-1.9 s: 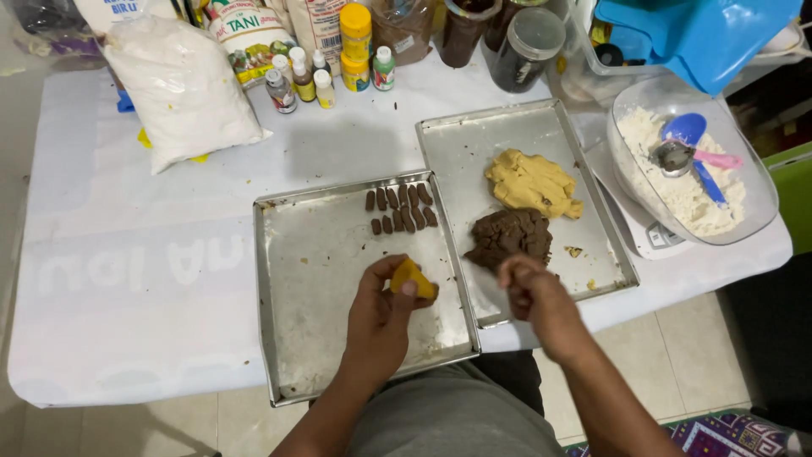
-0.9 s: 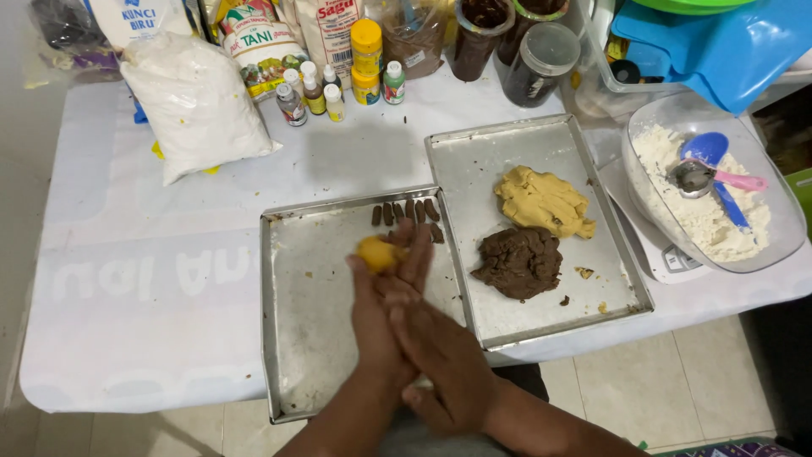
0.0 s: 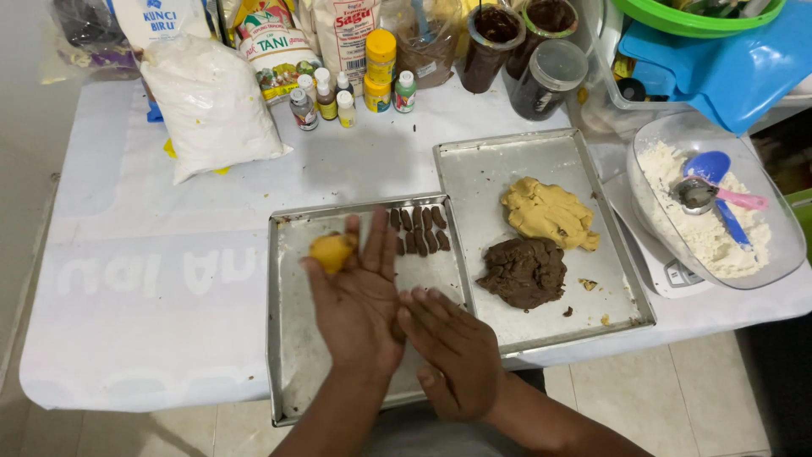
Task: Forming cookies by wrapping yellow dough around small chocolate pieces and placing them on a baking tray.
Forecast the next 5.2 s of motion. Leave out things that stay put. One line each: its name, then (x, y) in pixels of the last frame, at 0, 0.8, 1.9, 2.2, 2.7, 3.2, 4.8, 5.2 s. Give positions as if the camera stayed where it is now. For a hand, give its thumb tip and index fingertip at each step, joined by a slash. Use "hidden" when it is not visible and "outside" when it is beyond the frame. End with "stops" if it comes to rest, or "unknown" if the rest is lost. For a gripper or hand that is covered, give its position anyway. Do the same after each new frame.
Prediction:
yellow plastic cone nozzle: (331, 251) (331, 244) (356, 238) (397, 273) (434, 297) (446, 291) (431, 296) (442, 289)
small chocolate dough piece: (398, 330) hidden (416, 317) (477, 280) (433, 287) (440, 287) hidden hidden
left hand: (310, 259)/(356, 226) (304, 250)/(341, 228) (324, 247)/(347, 222) (378, 258)/(410, 242) (422, 293)/(437, 244) (442, 315)/(432, 254) (254, 420)/(270, 327) (396, 299)/(385, 272)
right hand: (419, 379)/(397, 323) (407, 412)/(374, 362) (419, 326)/(420, 303) (473, 285)/(474, 264) (444, 301)/(447, 282) (478, 311)/(470, 283) (439, 301)/(425, 279) (451, 295)/(444, 278)

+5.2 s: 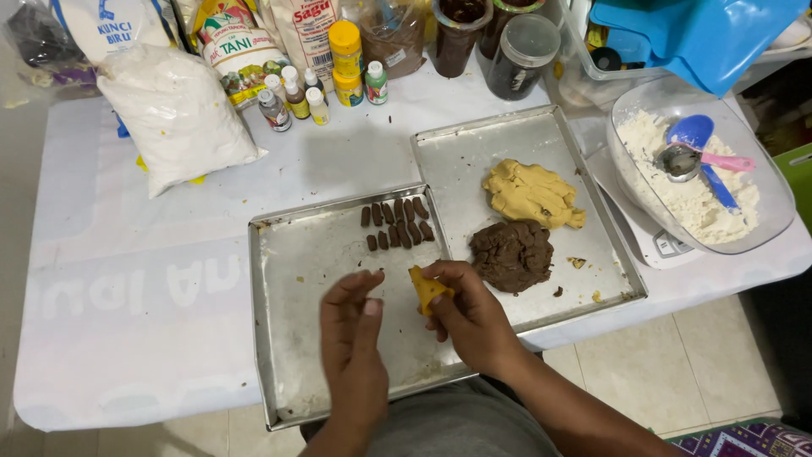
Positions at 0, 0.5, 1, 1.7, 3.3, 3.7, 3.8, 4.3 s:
yellow plastic cone nozzle: (428, 289) (398, 303) (405, 293) (409, 291) (413, 299) stops
left hand: (376, 307)/(363, 280) (385, 289)/(416, 280) (394, 284)/(420, 282) (407, 271)/(421, 275) unknown
right hand: (437, 295)/(429, 278) (410, 318)/(408, 299) (418, 303)/(421, 297) (419, 298)/(424, 296) (424, 309)/(428, 299) stops

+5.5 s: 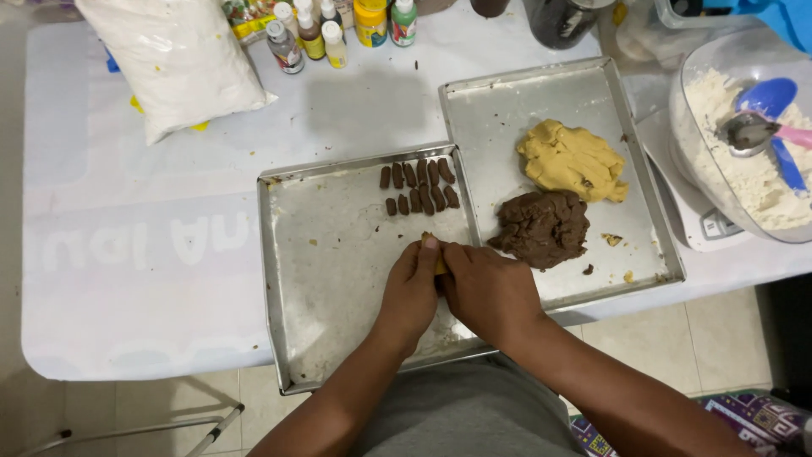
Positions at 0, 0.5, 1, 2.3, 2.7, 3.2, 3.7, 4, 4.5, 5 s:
yellow plastic cone nozzle: (435, 256) (441, 247) (451, 243) (450, 235) (449, 239) (448, 256) (458, 264) (465, 282) (423, 286) (423, 285)
small chocolate dough piece: hidden hidden hidden (437, 220) (436, 225) (427, 231) (433, 234) (436, 236) (436, 235) (449, 225)
left hand: (436, 236)/(448, 240) (438, 238)/(456, 251) (448, 233)/(465, 268) (446, 235)/(466, 264) (447, 239)/(469, 265) (447, 246)/(458, 270) (460, 257)/(464, 271) (470, 277)/(466, 294) (426, 282)/(422, 304) (423, 281)/(428, 299)
right hand: (447, 266)/(453, 265) (459, 261)/(462, 263) (470, 252)/(478, 270) (470, 255)/(472, 256) (471, 271)/(475, 263) (470, 273)/(463, 256) (466, 246)/(439, 233) (467, 236)/(450, 224) (432, 242)/(441, 231) (448, 225)/(456, 218)

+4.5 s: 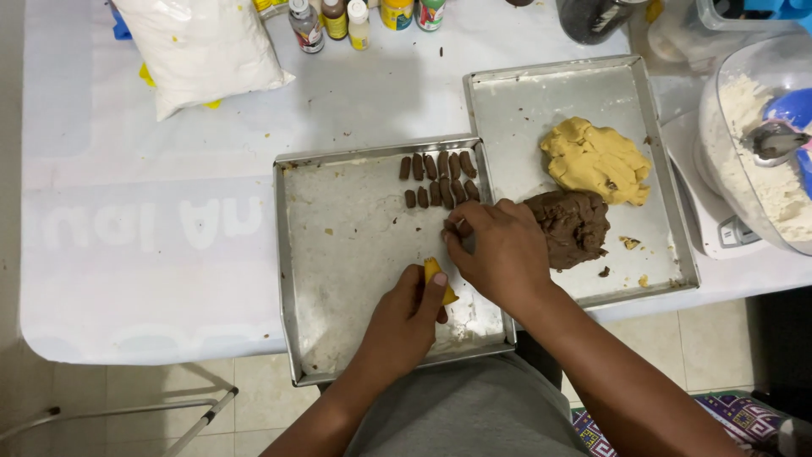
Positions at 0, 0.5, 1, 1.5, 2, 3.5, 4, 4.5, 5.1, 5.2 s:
yellow plastic cone nozzle: (439, 281) (439, 279) (442, 273) (458, 236) (461, 243) (462, 265) (463, 263) (497, 273) (542, 276) (545, 278)
small chocolate dough piece: (452, 228) (466, 219) (475, 222) stops
small chocolate dough piece: hidden hidden hidden hidden hidden hidden (586, 252) (578, 262) (571, 265) (572, 268)
left hand: (443, 276)/(437, 299) (441, 276)/(443, 294) (440, 266)/(449, 287) (460, 224)/(465, 244) (465, 230)/(473, 242) (455, 255)/(473, 265) (458, 247)/(478, 260) (497, 258)/(511, 276) (567, 283)/(553, 271) (569, 292)/(553, 274)
right hand: (448, 235)/(456, 224) (466, 219)/(474, 212) (484, 221)/(479, 210) (549, 235)/(544, 218) (577, 259)/(571, 246) (595, 246)/(611, 225) (588, 259)/(593, 245) (598, 255)/(585, 243) (587, 265)/(582, 250) (598, 262)/(589, 243)

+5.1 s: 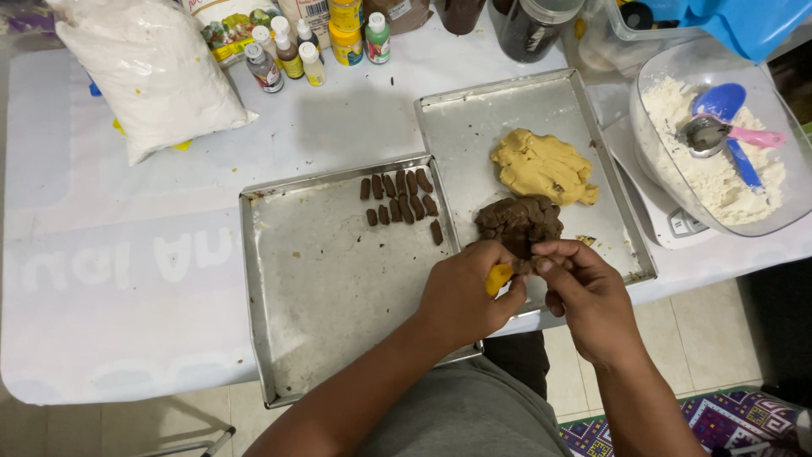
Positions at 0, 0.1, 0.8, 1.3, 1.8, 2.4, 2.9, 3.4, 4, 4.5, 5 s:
yellow plastic cone nozzle: (499, 278) (502, 279) (459, 264) (453, 263) (462, 266) (458, 270) (425, 252) (377, 229) (383, 238) (406, 257) (426, 270)
small chocolate dough piece: (527, 265) (527, 268) (521, 254) (507, 258) (507, 261) (513, 276) (473, 298) (454, 292) (427, 283) (410, 259) hidden
left hand: (522, 282)/(508, 272) (524, 291)/(509, 275) (522, 275)/(479, 264) (506, 268)/(498, 253) (512, 273)/(504, 255) (505, 279)/(500, 273) (409, 220)/(443, 241) (340, 204)/(381, 217) (339, 211)/(384, 208) (371, 226)/(417, 228) (395, 225)/(436, 258)
right hand: (543, 264)/(538, 251) (552, 260)/(543, 243) (521, 269)/(539, 250) (529, 283)/(523, 258) (528, 269)/(522, 249) (511, 284)/(514, 249) (470, 294)/(471, 277) (438, 348)/(421, 289) (436, 296)/(430, 274) (414, 282)/(421, 263) (448, 301)/(444, 281)

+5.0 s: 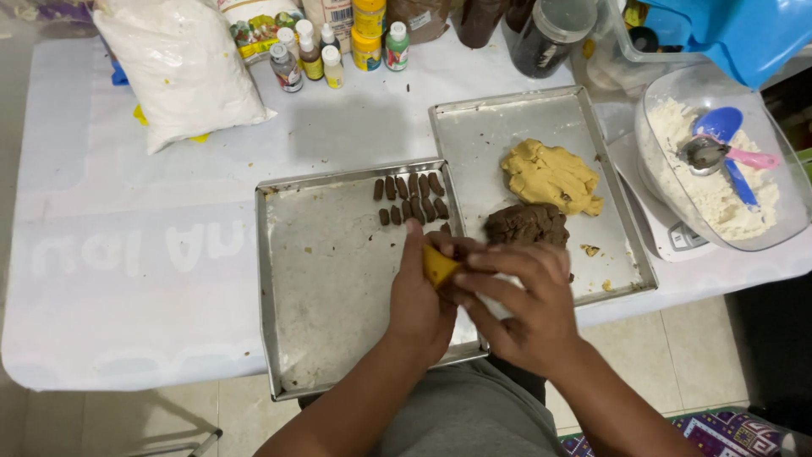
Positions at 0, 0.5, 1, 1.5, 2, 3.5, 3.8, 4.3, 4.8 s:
yellow plastic cone nozzle: (438, 265) (442, 275) (432, 260) (431, 251) (436, 250) (443, 254) (450, 260) (403, 253) (425, 246)
left hand: (408, 222)/(447, 255) (440, 257)/(446, 261) (438, 256)/(448, 275) (439, 250)/(446, 276) (440, 244)/(450, 274) (442, 230)/(456, 246) (449, 240)/(453, 253) (425, 254)/(418, 254) (433, 248)/(427, 228)
right hand: (458, 296)/(456, 276) (455, 287)/(453, 282) (454, 280)/(455, 271) (452, 260)/(456, 264) (451, 255)/(456, 264) (452, 302)/(445, 263) (446, 310)/(449, 271) (463, 313)/(448, 290) (478, 280)/(471, 263)

